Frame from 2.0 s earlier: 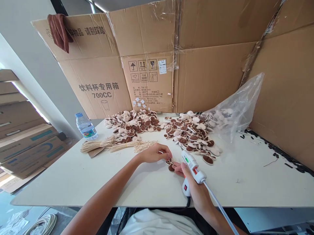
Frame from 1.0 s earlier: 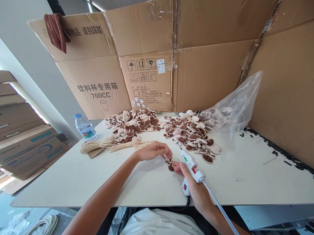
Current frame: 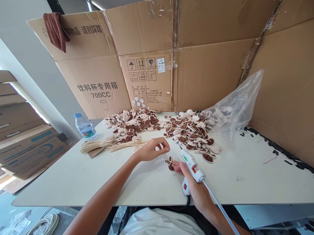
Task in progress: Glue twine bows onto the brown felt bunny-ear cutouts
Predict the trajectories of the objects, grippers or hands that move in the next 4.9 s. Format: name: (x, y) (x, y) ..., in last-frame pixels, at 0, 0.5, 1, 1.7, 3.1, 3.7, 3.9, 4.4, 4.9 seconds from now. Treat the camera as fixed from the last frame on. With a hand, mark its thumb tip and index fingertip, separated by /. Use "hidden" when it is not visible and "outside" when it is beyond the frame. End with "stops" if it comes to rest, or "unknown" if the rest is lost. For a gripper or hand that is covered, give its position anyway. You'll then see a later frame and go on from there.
left hand: (170, 150)/(169, 151) (168, 143)/(169, 144) (168, 145)/(166, 145) (167, 149)/(170, 150) (156, 146)/(162, 148) (161, 143)/(165, 145) (163, 145)/(166, 146) (162, 144)/(166, 146) (162, 143)/(163, 140)

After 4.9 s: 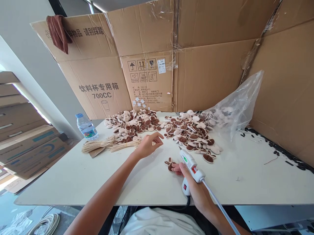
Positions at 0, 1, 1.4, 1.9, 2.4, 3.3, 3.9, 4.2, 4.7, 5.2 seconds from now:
left hand: (163, 144)/(163, 140) (163, 143)/(163, 138) (162, 142)/(163, 142) (164, 144)/(164, 146) (164, 145)/(164, 147) (164, 147)/(163, 150) (164, 144)/(161, 149) (164, 144)/(162, 147) (163, 144)/(165, 146) (165, 150)/(164, 151)

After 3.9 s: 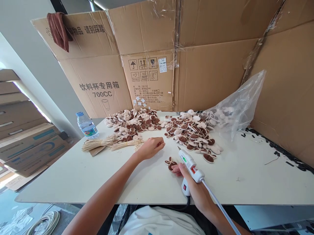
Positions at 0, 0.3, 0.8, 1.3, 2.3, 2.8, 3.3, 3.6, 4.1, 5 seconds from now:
left hand: (165, 143)/(162, 149) (165, 144)/(163, 146) (163, 143)/(166, 145) (165, 149)/(165, 151) (168, 154)/(168, 152) (170, 160)/(172, 161) (170, 161)/(172, 162) (170, 161)/(172, 161) (164, 145)/(165, 149) (170, 165)/(170, 163)

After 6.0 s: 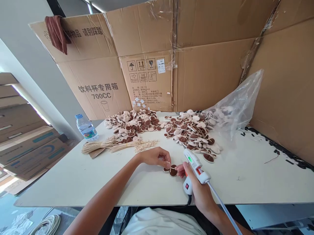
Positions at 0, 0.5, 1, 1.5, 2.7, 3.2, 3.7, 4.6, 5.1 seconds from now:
brown felt bunny cutout with bow: (172, 170) (174, 144) hidden hidden hidden hidden hidden hidden hidden
brown felt bunny cutout: hidden hidden hidden (154, 127) (167, 145) (172, 143) (177, 147) stops
left hand: (171, 168)/(170, 166) (176, 140)/(172, 142) (153, 125)/(151, 129) (159, 131)/(157, 128) (171, 150)/(167, 143) (175, 145)/(175, 144) (179, 149)/(175, 151) stops
right hand: (186, 163)/(179, 169) (191, 163)/(180, 173) (191, 161)/(177, 168) (190, 164)/(176, 171) (183, 163)/(178, 170) (183, 164)/(181, 178) (184, 165)/(186, 182) (184, 166)/(188, 183) (184, 167)/(189, 185)

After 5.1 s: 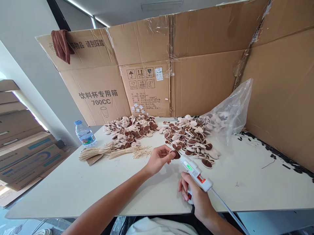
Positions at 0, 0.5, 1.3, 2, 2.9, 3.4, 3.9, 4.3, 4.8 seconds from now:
brown felt bunny cutout: (176, 153) (175, 152) (175, 153) (174, 152) (179, 165) (177, 169) stops
small twine bow: hidden hidden hidden hidden hidden hidden (153, 151) (154, 153) (162, 152)
left hand: (176, 154)/(173, 156) (176, 154)/(173, 156) (176, 154)/(173, 156) (173, 153)/(171, 154) (178, 169)/(175, 167) (159, 151)/(158, 151) (155, 154)/(157, 152) (160, 155)/(161, 155) (163, 150)/(162, 153)
right hand: (182, 173)/(188, 192) (182, 173)/(187, 192) (182, 173)/(188, 192) (182, 172)/(178, 189) (189, 167)/(184, 177) (182, 169)/(182, 173) (181, 170)/(183, 175) stops

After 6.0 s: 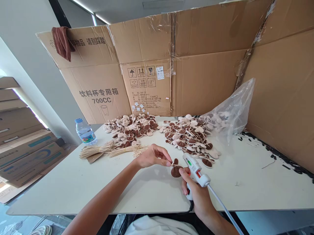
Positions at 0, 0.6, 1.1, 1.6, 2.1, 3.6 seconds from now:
left hand: (170, 166)/(171, 163) (173, 165)/(174, 164) (175, 165)/(175, 165) (176, 165)/(174, 165) (177, 166)/(170, 165) (176, 167)/(171, 171)

